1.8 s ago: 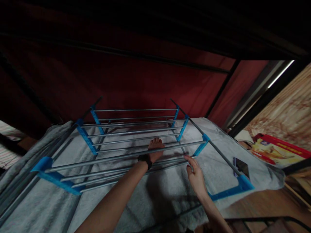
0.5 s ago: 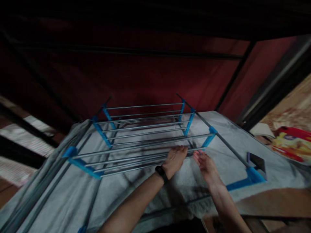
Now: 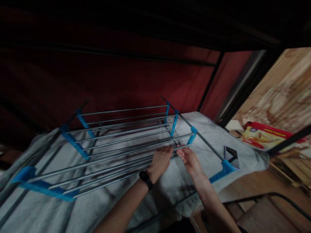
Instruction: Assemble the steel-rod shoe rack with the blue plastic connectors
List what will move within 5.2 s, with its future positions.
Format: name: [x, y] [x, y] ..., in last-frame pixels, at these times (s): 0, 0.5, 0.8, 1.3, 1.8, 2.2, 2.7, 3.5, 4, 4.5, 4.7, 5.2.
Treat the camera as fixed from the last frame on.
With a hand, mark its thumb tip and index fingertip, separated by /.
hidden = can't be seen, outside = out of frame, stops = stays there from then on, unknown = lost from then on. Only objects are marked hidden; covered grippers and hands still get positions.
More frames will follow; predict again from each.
steel rod: [136, 166] [142, 161] [144, 159] [144, 158] [144, 158] [145, 157] [145, 158] [137, 162] [132, 163] stops
left hand: [167, 154]/[174, 149] [185, 146]/[185, 145] [189, 145]/[188, 145] [191, 144]/[187, 144] [188, 145]/[186, 146] [188, 145]/[186, 146] [189, 145]/[186, 146] [184, 149]/[183, 147] [181, 151]/[181, 150] [185, 154]/[187, 150] [177, 175]/[179, 174] [153, 169]/[158, 163]
right hand: [183, 149]/[184, 148] [183, 149]/[184, 149] [186, 151]/[187, 150] [192, 144]/[193, 142] [191, 145]/[190, 142] [190, 146]/[189, 141] [190, 148]/[186, 141] [191, 150]/[189, 145] [191, 150]/[191, 147] [189, 151]/[188, 145] [190, 156]/[193, 148] [184, 163]/[185, 157]

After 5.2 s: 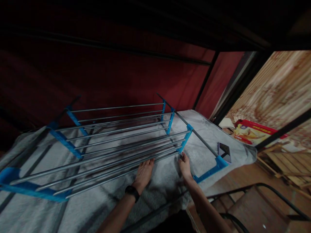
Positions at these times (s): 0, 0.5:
right hand: [180, 160]/[181, 154] [176, 162]/[175, 156]

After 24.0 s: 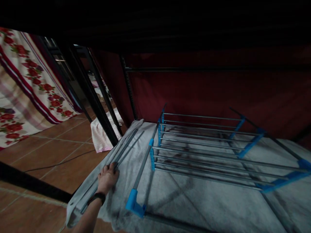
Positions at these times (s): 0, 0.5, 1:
bunch of steel rods: [117, 159] [129, 163] [129, 162]
left hand: [116, 170]/[114, 164] [124, 176]/[129, 164] [125, 170]/[126, 168]

